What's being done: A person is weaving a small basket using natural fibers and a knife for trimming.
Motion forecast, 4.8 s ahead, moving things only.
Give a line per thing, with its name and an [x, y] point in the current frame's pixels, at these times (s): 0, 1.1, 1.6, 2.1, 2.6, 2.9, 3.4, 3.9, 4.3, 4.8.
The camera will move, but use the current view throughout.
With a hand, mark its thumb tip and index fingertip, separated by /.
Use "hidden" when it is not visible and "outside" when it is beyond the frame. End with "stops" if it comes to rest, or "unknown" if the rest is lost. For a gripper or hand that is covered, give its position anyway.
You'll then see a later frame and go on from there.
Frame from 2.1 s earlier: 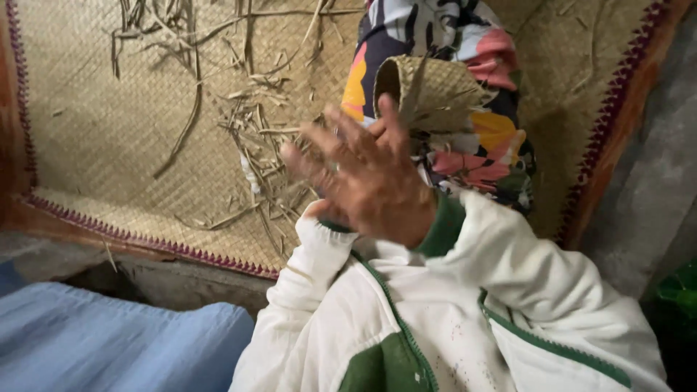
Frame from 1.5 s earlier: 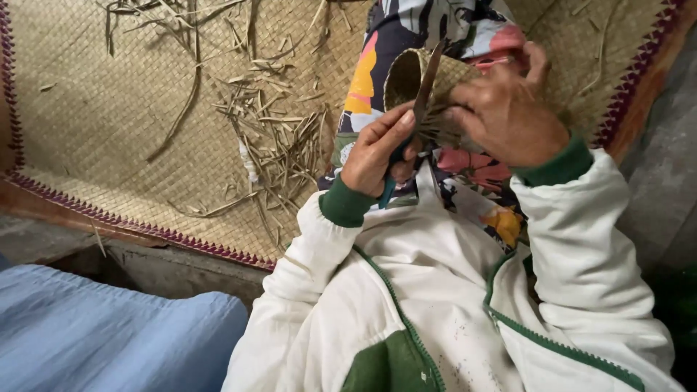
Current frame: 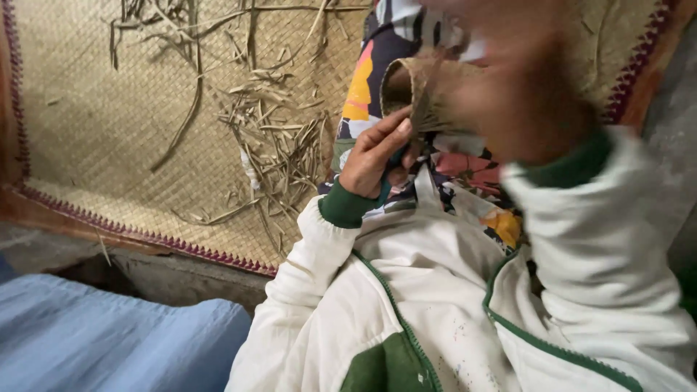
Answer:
small woven basket: [427, 94] [427, 90] [419, 91] [424, 88] [425, 89] [429, 85] [427, 84] [435, 83] [439, 99] [473, 84]
knife with blue handle: [415, 122] [413, 128] [411, 125] [409, 122] [410, 123] [414, 138] [412, 123] [415, 118] [407, 125] [272, 116]
left hand: [406, 127]/[424, 114] [414, 135]/[420, 111] [405, 133]/[419, 110] [403, 125]/[424, 108] [407, 128]/[424, 106] [411, 143]/[421, 102] [412, 133]/[421, 107] [412, 125]/[421, 101] [393, 121]/[410, 103] [281, 125]/[261, 120]
right hand: [409, 74]/[406, 35] [442, 107]/[443, 112] [418, 79]/[419, 58] [445, 122]/[458, 110] [450, 126]/[452, 126] [464, 112]/[459, 114] [462, 100]/[462, 110] [495, 70]/[493, 69] [445, 145]/[462, 54] [469, 137]/[472, 88]

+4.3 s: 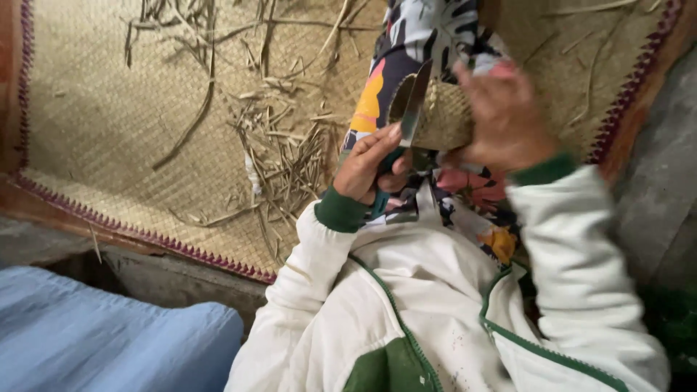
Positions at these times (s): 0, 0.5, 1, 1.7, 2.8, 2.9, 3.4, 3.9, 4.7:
small woven basket: [436, 112] [467, 99] [450, 122] [427, 143] [485, 160] [482, 161] [481, 173] [478, 182] [426, 151]
knife with blue handle: [405, 136] [273, 125] [281, 141] stops
left hand: [391, 132]/[408, 115] [281, 134]/[261, 128] [413, 146]/[368, 70] [410, 151]/[390, 96] [431, 196]/[431, 178] [437, 201]/[434, 177] [445, 233]/[459, 219] [464, 244]/[478, 232] [390, 153]/[396, 148]
right hand: [441, 156]/[457, 71] [463, 149]/[466, 102] [485, 143]/[456, 108] [456, 179]/[481, 95] [524, 183]/[470, 105] [524, 166]/[467, 108] [522, 150]/[459, 104] [499, 142]/[430, 129] [463, 157]/[465, 137]

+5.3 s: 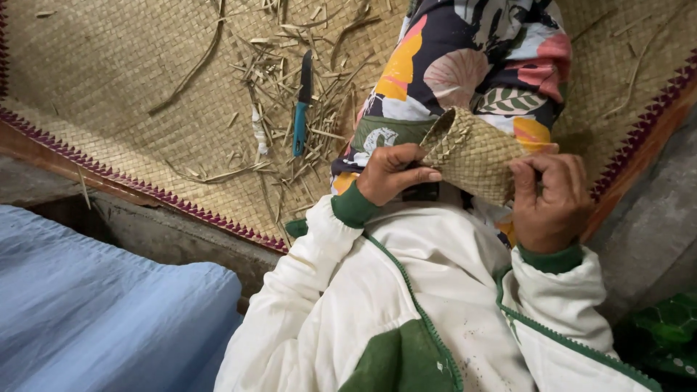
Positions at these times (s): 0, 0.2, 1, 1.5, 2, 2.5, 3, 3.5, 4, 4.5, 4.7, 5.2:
small woven basket: [470, 155] [469, 156] [468, 147] [466, 148] [466, 148] [471, 153] [478, 174] [484, 173] [481, 168] [489, 149] [491, 135] [481, 124]
left hand: [433, 178]/[429, 173] [433, 178]/[432, 173] [440, 172]/[446, 168] [436, 167]/[447, 164] [438, 171]/[443, 169] [443, 167]/[437, 167] [464, 189]/[438, 190] [482, 196]/[480, 203] [462, 180]/[480, 180] [469, 178]/[449, 197] [427, 164]/[428, 166] [308, 132]/[294, 124]
right hand: [512, 159]/[523, 166] [509, 169]/[520, 170] [453, 169]/[469, 156] [454, 158]/[465, 150] [454, 167]/[468, 155] [490, 174]/[503, 153] [490, 198]/[526, 185] [490, 190]/[516, 201] [515, 194]/[513, 206] [483, 187]/[513, 189] [504, 181]/[512, 181] [529, 118]/[549, 105]

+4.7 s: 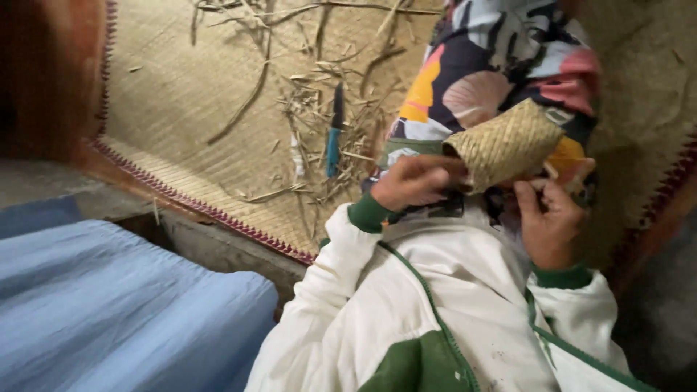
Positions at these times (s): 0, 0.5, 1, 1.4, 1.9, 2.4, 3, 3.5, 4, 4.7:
small woven basket: [503, 145] [511, 131] [571, 122] [583, 108] [584, 110] [534, 111] [471, 130] [491, 130] [467, 160] [465, 199]
knife with blue handle: [334, 128] [328, 129] [315, 114] [487, 151] [504, 151] [442, 141] [389, 132] [323, 140] [329, 139] [329, 139]
left hand: [439, 175]/[441, 176] [335, 152]/[321, 146] [321, 133]/[312, 127] [491, 180]/[505, 126] [503, 187]/[536, 147] [491, 191]/[517, 150] [389, 151]/[375, 113] [346, 152]/[337, 127] [455, 191]/[451, 170] [426, 190]/[422, 171]
right hand: [519, 188]/[528, 188] [534, 126]/[553, 112] [565, 128]/[567, 136] [584, 128]/[571, 134] [582, 128]/[573, 133] [544, 137]/[537, 145] [477, 136]/[528, 46] [481, 132]/[542, 66] [514, 163]/[501, 99] [518, 153]/[525, 168]

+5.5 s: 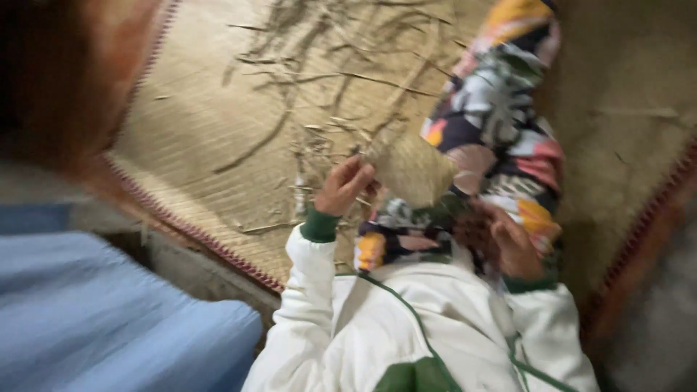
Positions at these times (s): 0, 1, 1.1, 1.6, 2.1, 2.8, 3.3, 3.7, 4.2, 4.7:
small woven basket: [412, 169] outside outside outside outside outside outside outside outside hidden
long pale fiber strips: hidden hidden hidden hidden hidden [592, 192] [550, 229] [502, 271] [588, 268] hidden
left hand: [371, 169]/[368, 177] [495, 191]/[504, 180] [495, 189]/[506, 179] [497, 186]/[505, 180] [494, 186]/[501, 181] [488, 197]/[493, 192] [510, 237]/[519, 233] [443, 176]/[444, 169] [370, 152]/[376, 146] [495, 248]/[517, 234]
right hand: [497, 224]/[476, 202] [632, 194]/outside [634, 204]/[658, 210] outside [596, 217]/[608, 211] [588, 216]/[594, 221] [525, 251]/[527, 246] [516, 287]/[520, 293] [625, 298]/[622, 301] [520, 255]/[511, 246]

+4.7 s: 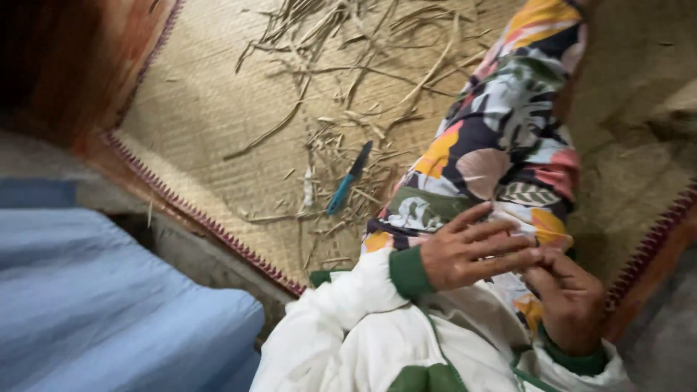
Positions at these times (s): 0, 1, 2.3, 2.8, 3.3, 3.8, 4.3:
long pale fiber strips: hidden hidden [470, 209] [425, 178] [451, 196] [508, 222] [498, 218]
left hand: [505, 264]/[530, 252] [330, 104]/[332, 98] [369, 152]/[378, 149] [256, 134]/[261, 131] [488, 206]/[498, 199] [431, 156]/[443, 144] [346, 128]/[356, 126]
right hand: [528, 272]/[520, 262] [565, 284]/[562, 295] [589, 273]/[577, 267] unknown

